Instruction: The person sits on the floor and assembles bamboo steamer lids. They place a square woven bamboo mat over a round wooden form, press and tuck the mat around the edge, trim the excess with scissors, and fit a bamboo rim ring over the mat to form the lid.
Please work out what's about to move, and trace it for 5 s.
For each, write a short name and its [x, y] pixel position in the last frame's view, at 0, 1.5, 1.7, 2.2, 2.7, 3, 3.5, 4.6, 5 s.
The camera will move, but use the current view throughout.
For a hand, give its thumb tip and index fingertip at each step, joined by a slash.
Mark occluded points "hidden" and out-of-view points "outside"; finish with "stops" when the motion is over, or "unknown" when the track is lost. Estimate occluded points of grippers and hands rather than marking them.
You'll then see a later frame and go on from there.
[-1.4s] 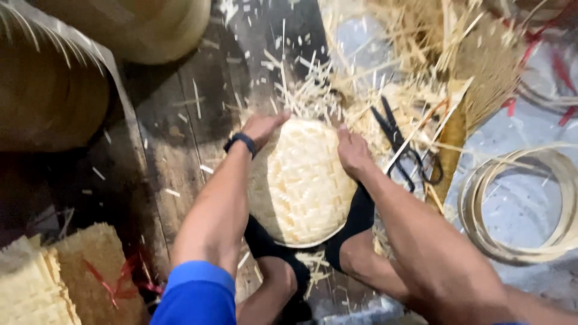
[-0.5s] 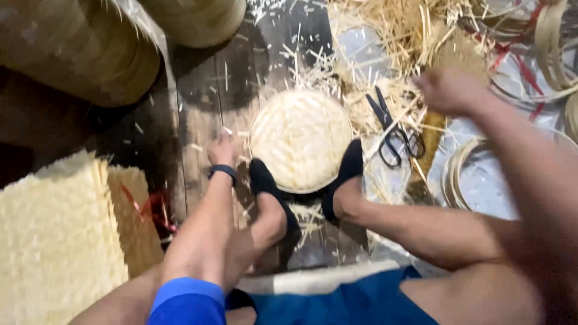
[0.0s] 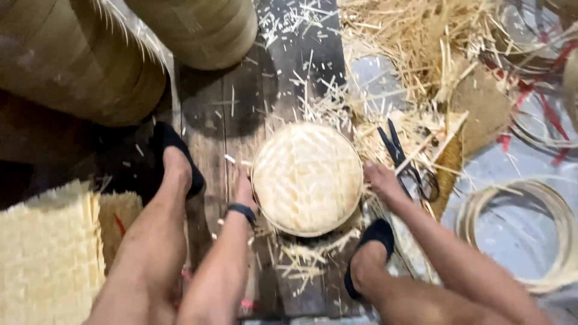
black scissors: [404, 164] [384, 153] [394, 163] [357, 155] [366, 152] [345, 144] [350, 147] [343, 143] [343, 141]
woven bamboo lid with rim: [307, 179] [297, 167] [297, 166] [297, 168] [299, 171] [300, 173] [300, 174] [292, 177] [292, 175]
left hand: [242, 162]/[263, 167] [330, 166]/[312, 137] [331, 172]/[314, 140] [329, 175]/[314, 140] [324, 189]/[322, 149] [320, 194]/[328, 157] [307, 205]/[330, 173] [295, 216]/[309, 177] [291, 210]/[312, 176]
right hand: [367, 163]/[362, 173] [389, 185]/[401, 171] [391, 191]/[398, 186] [367, 176]/[383, 175] [384, 169]/[390, 167] [359, 161]/[374, 148] [363, 155]/[375, 158] [380, 164]/[387, 153] [366, 162]/[374, 154]

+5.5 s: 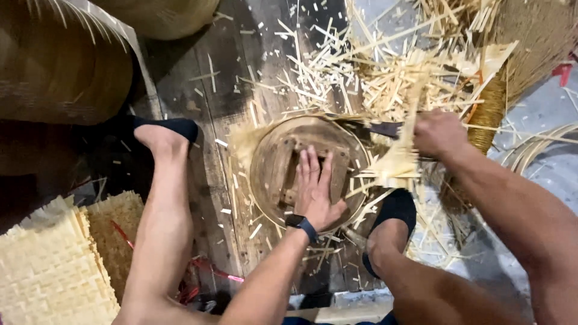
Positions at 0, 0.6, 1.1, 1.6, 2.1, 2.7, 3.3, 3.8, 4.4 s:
black scissors: [387, 129] [368, 139] [371, 139] [377, 136] [384, 135] [364, 125] [374, 144] [356, 123] [456, 148]
left hand: [344, 200]/[322, 149] [328, 221]/[346, 170] [358, 189]/[310, 161] [356, 201]/[324, 162] [346, 211]/[330, 167] [333, 224]/[336, 177] [318, 233]/[333, 185] [319, 233]/[335, 186] [344, 183]/[328, 165]
right hand: [415, 131]/[416, 133] [407, 151]/[418, 139] [394, 150]/[414, 138] [403, 142]/[409, 132] [419, 136]/[426, 143] [401, 125]/[410, 129] [410, 147]/[412, 147] [393, 122]/[395, 116] [446, 171]/[465, 172]

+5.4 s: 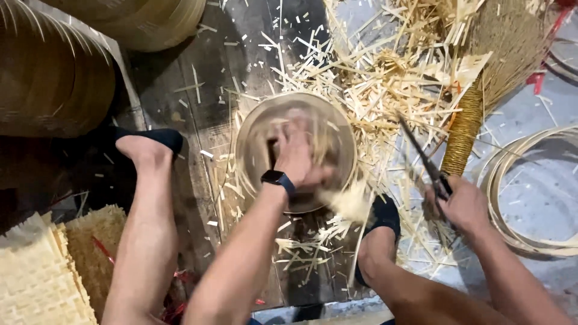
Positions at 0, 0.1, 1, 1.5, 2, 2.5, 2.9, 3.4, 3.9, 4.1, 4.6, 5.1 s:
black scissors: [433, 173] [426, 171] [379, 139] [423, 125] [417, 132] stops
round wooden form: [295, 152] [302, 149] [310, 170] [310, 175] [310, 176] [315, 180] [312, 181] [315, 178] [316, 167] [318, 168] [315, 158] [309, 165]
woven bamboo lid with rim: [295, 152] [302, 149] [310, 170] [310, 175] [310, 176] [315, 180] [312, 181] [315, 178] [316, 167] [318, 168] [315, 158] [309, 165]
left hand: [339, 159]/[318, 125] [347, 197]/[339, 161] [327, 206]/[335, 171] [302, 246]/[319, 227] [327, 1]/[319, 3] [341, 119]/[330, 119] [270, 142]/[267, 140] [262, 158]/[257, 156] [295, 222]/[288, 219] [304, 225]/[302, 230] [297, 216]/[293, 218] [258, 203]/[275, 204]
right hand: [427, 189]/[446, 195] [419, 189]/[444, 193] [391, 156]/[410, 148] [424, 157]/[455, 135] [370, 151]/[371, 147] [364, 154]/[368, 158] [366, 190]/[371, 189] [368, 189]/[371, 186] [374, 177]/[376, 177] [376, 179]/[378, 179] [371, 177]/[376, 179] [296, 215]/[298, 188]

